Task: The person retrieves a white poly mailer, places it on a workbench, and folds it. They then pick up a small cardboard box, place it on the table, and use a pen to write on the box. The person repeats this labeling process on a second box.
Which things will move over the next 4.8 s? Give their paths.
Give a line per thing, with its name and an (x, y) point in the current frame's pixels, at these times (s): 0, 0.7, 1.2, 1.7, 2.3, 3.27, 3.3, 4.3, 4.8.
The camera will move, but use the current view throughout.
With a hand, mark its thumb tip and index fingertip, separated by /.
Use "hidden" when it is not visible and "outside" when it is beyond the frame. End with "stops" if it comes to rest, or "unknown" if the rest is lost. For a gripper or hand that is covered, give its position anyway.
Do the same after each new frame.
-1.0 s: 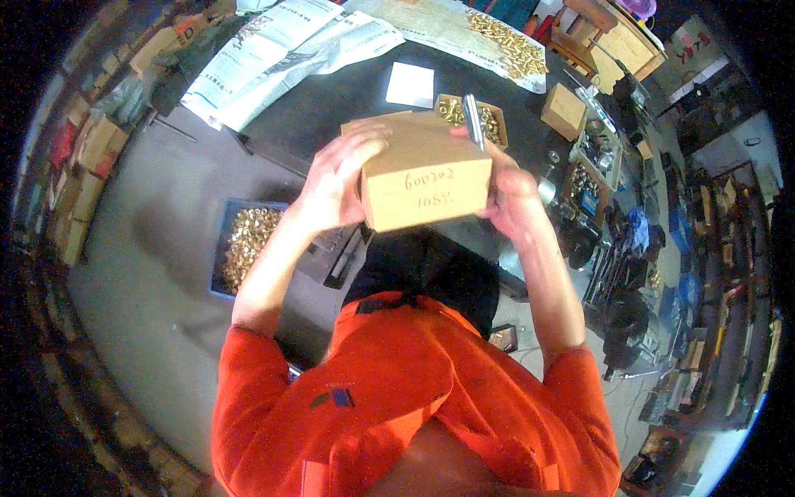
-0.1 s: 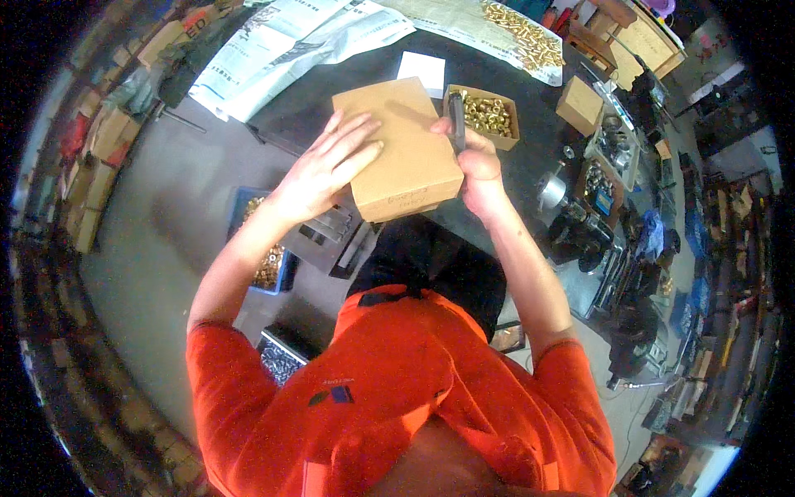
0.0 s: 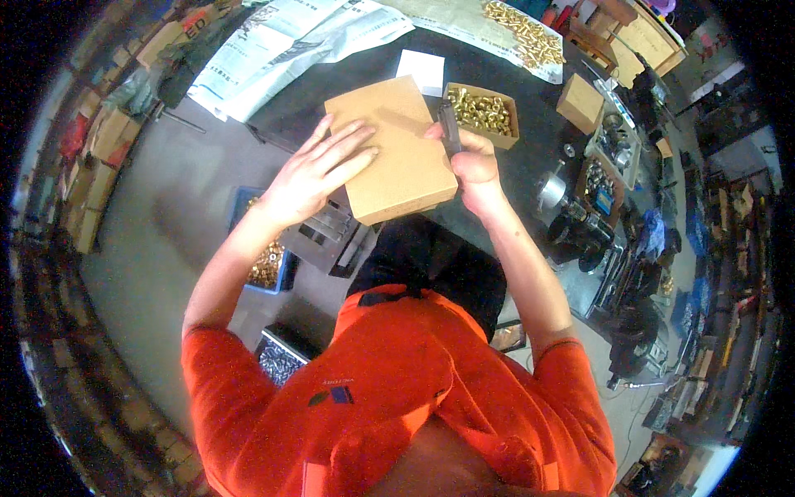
small labeled cardboard box: (393, 147) (386, 140) (394, 144) (406, 152) (460, 186) (350, 71) (354, 71) (349, 70) (342, 62)
stack of two cardboard boxes: (409, 207) (409, 207) (409, 207) (358, 169) (399, 200) (345, 133) (345, 134) (331, 127) (319, 125)
dark marker pen: (450, 127) (436, 127) (432, 122) (472, 156) hidden (399, 87) (402, 88) (402, 61) (397, 32)
left hand: (333, 176)/(370, 145) (367, 180)/(371, 149) (374, 178)/(375, 153) (349, 205)/(348, 188) (381, 208)/(376, 191) (284, 118)/(286, 114) (281, 116)/(285, 111) (285, 94)/(302, 89) (275, 58)/(300, 57)
right hand: (454, 164)/(428, 135) (439, 161)/(421, 132) (432, 155)/(428, 118) (458, 174)/(449, 167) (467, 196)/(459, 192) (376, 100)/(378, 92) (381, 102)/(383, 94) (386, 70)/(376, 70) (387, 44)/(379, 39)

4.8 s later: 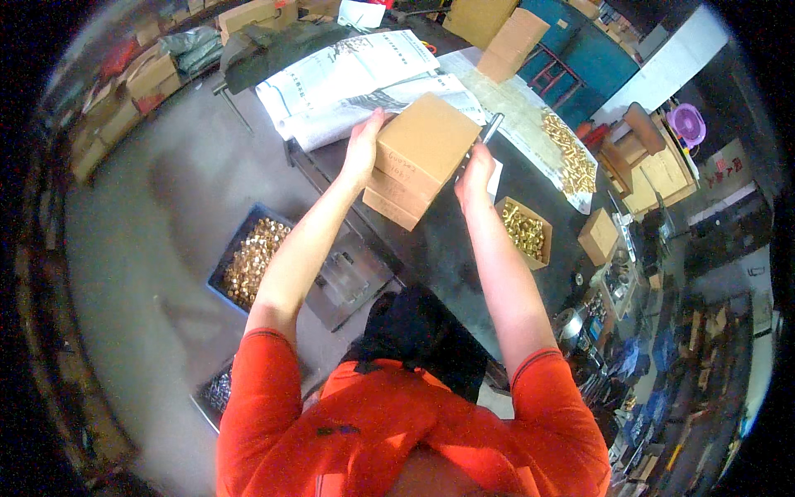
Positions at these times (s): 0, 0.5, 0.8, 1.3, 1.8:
dark marker pen: (486, 134) (491, 126) (489, 124) (513, 180) (431, 333)
left hand: (377, 109)/(395, 118) (382, 115)/(401, 117) (379, 116)/(398, 116) (346, 148)/(354, 145) (425, 328)/(414, 342)
right hand: (473, 142)/(467, 133) (474, 133)/(466, 129) (475, 133)/(466, 131) (483, 195)/(481, 195) (433, 338)/(441, 333)

